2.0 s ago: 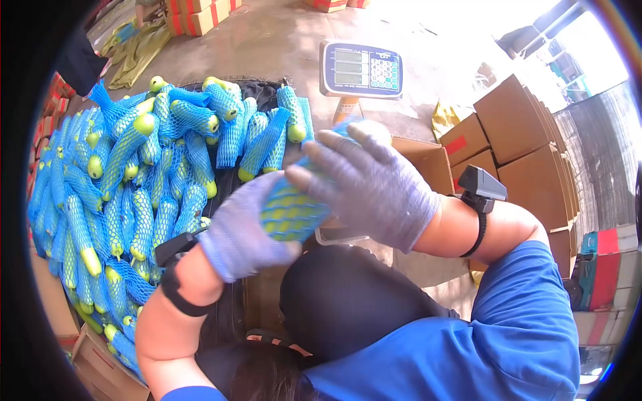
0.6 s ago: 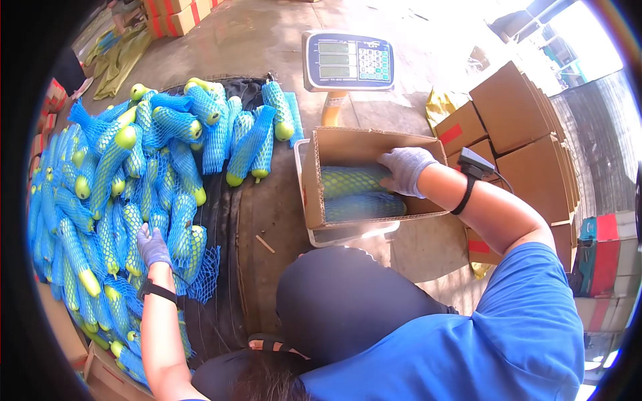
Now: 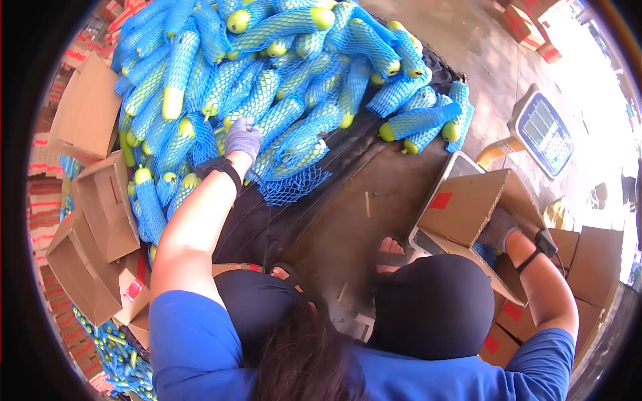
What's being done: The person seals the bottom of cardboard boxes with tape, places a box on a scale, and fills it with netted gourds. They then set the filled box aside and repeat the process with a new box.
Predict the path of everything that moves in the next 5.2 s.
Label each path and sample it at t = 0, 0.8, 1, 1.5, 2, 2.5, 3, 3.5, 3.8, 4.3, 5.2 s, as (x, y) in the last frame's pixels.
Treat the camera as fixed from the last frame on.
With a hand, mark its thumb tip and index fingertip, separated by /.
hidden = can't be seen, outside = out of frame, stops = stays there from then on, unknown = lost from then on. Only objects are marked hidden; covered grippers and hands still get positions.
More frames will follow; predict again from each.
plump gourd in blue net: (507, 230) (529, 235) (547, 230) (567, 173) (319, 125) (260, 136) (276, 134) (277, 119) (268, 116) (542, 214) (492, 241)
slim gourd in blue net: (485, 255) (485, 255) (485, 255) (485, 255) (485, 255) (485, 255) (485, 255) (485, 255) (466, 241) (603, 277) (585, 311)
left hand: (255, 128)/(251, 122) (266, 141)/(258, 132) (312, 157)/(294, 124) (276, 133)/(270, 129) (320, 143)/(330, 125) (255, 174)/(238, 147) (266, 169)/(249, 140) (264, 147)/(259, 130) (243, 149)/(251, 133) (525, 253)/(545, 201) (394, 205)/(402, 194)
right hand: (478, 237)/(481, 206) (512, 250)/(526, 218) (529, 246)/(548, 209) (547, 198)/(554, 140) (330, 104)/(341, 118) (297, 112)/(304, 112) (320, 80)/(324, 84) (497, 260)/(498, 249) (465, 264)/(471, 234) (577, 277)/(584, 249) (584, 306)/(588, 276)

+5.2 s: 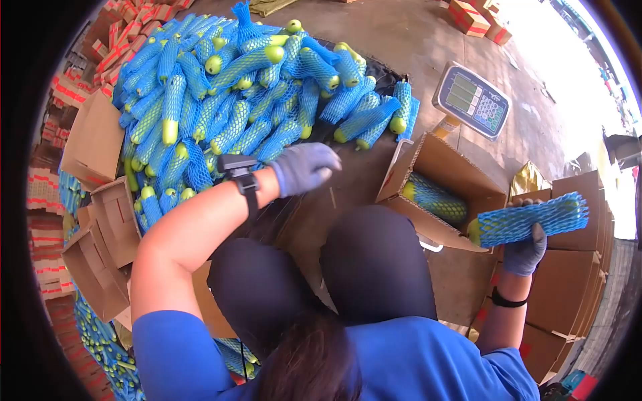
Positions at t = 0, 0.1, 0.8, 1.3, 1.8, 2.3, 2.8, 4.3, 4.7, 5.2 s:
slim gourd in blue net: (527, 221) (522, 196) (450, 154) (424, 129) (305, 99) (259, 126) hidden hidden hidden hidden
netted gourd with bare green end: (174, 107) (174, 107) (174, 107) (173, 98) (185, 134) (201, 136) (208, 29) (540, 327) (536, 295) (519, 314)
left hand: (324, 173)/(331, 165) (279, 157)/(277, 148) (241, 134)/(226, 125) (183, 112)/(158, 110) (181, 143)/(197, 141) (202, 162)/(215, 149) (184, 164)/(152, 37) (495, 380)/(513, 316) (486, 353)/(491, 318) (457, 354)/(461, 342)
right hand: (538, 226)/(535, 200) (538, 207)/(535, 175) (493, 171)/(484, 146) (471, 146)/(462, 125) (298, 108)/(307, 105) (241, 130)/(250, 129) (257, 225)/(305, 60) (528, 371)/(485, 349) (523, 357)/(483, 320) (506, 370)/(491, 311)

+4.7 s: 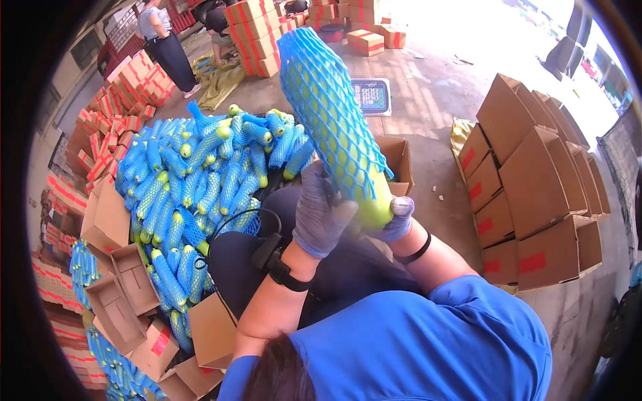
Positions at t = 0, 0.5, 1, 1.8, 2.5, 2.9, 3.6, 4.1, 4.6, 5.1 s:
open cardboard box with red tape: (391, 166) (391, 166) (391, 166) (391, 166) (391, 166) (391, 166) (365, 172) (383, 177) (443, 196) (443, 189)
plump gourd in blue net: (361, 181) (361, 181) (361, 181) (361, 181) (361, 181) (361, 181) (365, 185) (381, 194) (433, 202) (434, 197)
netted gourd with bare green end: (336, 128) (327, 142) (291, 159) (347, 161) (350, 164) (361, 158) (372, 161) (397, 170) (449, 184) (450, 182)
left hand: (344, 191)/(343, 174) (341, 217)/(338, 207) (296, 202)/(304, 162) (307, 193)/(332, 172) (301, 147)/(299, 156) (308, 156)/(297, 165) (317, 171)/(298, 176) (346, 154)/(339, 156) (404, 157)/(407, 152) (376, 141)/(381, 134)
right hand: (416, 191)/(345, 182) (390, 202)/(334, 167) (313, 199)/(340, 170) (360, 150)/(323, 140) (357, 170)/(357, 157) (410, 145)/(422, 145) (401, 167)/(411, 175) (420, 214)/(418, 212) (452, 234)/(454, 231) (436, 209)/(427, 210)

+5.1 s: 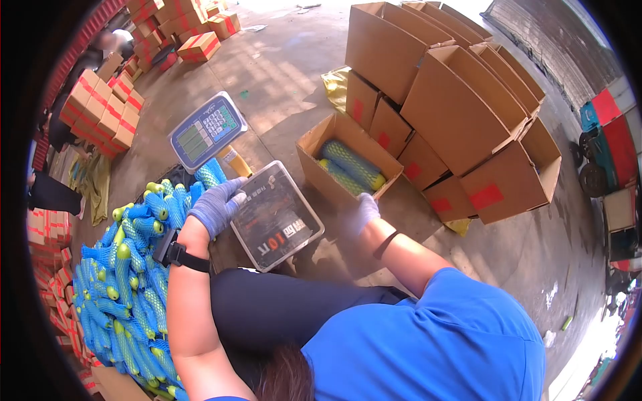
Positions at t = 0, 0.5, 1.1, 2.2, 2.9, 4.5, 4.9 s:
open cardboard box with red tape: (349, 162) (334, 124) (334, 116) (337, 110) stops
plump gourd in blue net: (344, 178) (333, 128) hidden hidden hidden hidden hidden
netted gourd with bare green end: (352, 164) (325, 121) (323, 114) hidden (325, 111) stops
open cardboard box with red tape: hidden hidden hidden outside outside (216, 198) (258, 202)
left hand: (243, 196)/(244, 179) (223, 223)/(226, 205) (183, 260)/(180, 245) outside outside (161, 300)/(164, 292) (154, 237)/(146, 239)
right hand: (353, 196)/(344, 199) (366, 112)/(368, 118) (304, 123)/(303, 128) (294, 285)/(296, 278) (296, 303)/(300, 291) (291, 201)/(282, 195) (295, 194)/(290, 191)

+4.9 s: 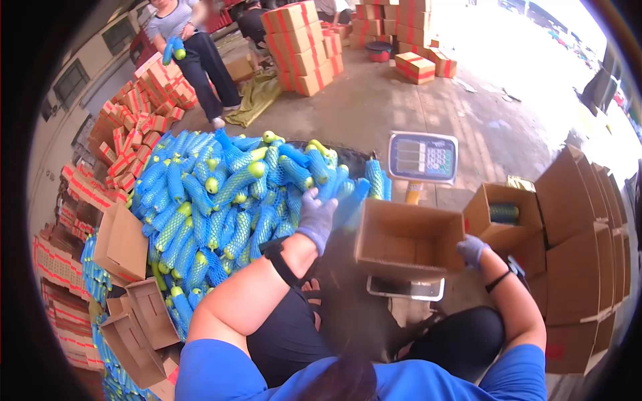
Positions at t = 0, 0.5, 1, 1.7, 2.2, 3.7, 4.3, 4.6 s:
open cardboard box with red tape: (409, 239) (398, 238) (393, 242) (400, 239) (412, 237) stops
tapered gourd in blue net: (350, 204) (350, 204) (350, 204) (350, 204) (350, 204) (372, 162) (380, 183) (418, 201)
left hand: (335, 200)/(318, 191) (360, 174)/(344, 163) (332, 190)/(319, 175) (308, 204)/(314, 187) (297, 229)/(295, 235) (361, 174)/(380, 153) (404, 229)/(413, 211) (398, 250)/(408, 227)
right hand: (452, 260)/(449, 254) (437, 264)/(445, 219) (405, 311)/(397, 270) (416, 300)/(411, 267) (416, 295)/(405, 252) (383, 226)/(401, 184) (380, 220)/(395, 185) (373, 222)/(389, 198)

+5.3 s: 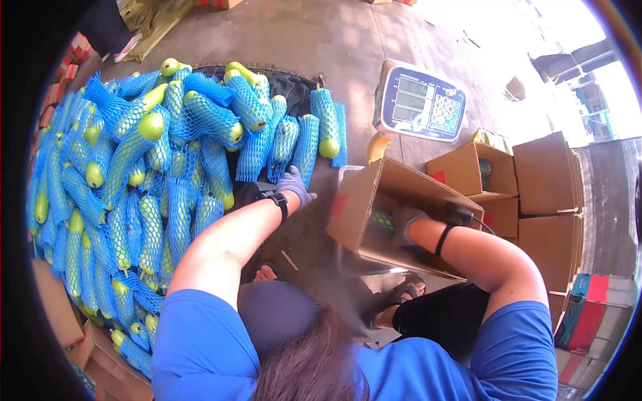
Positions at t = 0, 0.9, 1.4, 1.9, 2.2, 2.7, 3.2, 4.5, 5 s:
open cardboard box with red tape: (403, 219) (433, 258) (434, 231) (435, 215) (445, 201) (442, 202) (459, 221) (409, 296) (431, 298)
empty cardboard box with red tape: hidden (193, 21) (193, 21) (193, 21) (463, 19) (416, 25) outside outside outside
left hand: (315, 197)/(289, 165) (213, 180)/(176, 123) (317, 68)/(298, 44) (354, 55)/(353, 35) (379, 57)/(398, 37) (360, 53)/(363, 50) (143, 40)/(140, 28) unknown
right hand: (398, 246)/(398, 222) (464, 271)/(464, 228) (472, 271)/(466, 236) (482, 252)/(477, 223) (492, 250)/(491, 218) (492, 255)/(491, 223) (482, 264)/(476, 229) (427, 319)/(409, 304) (462, 325)/(454, 310)

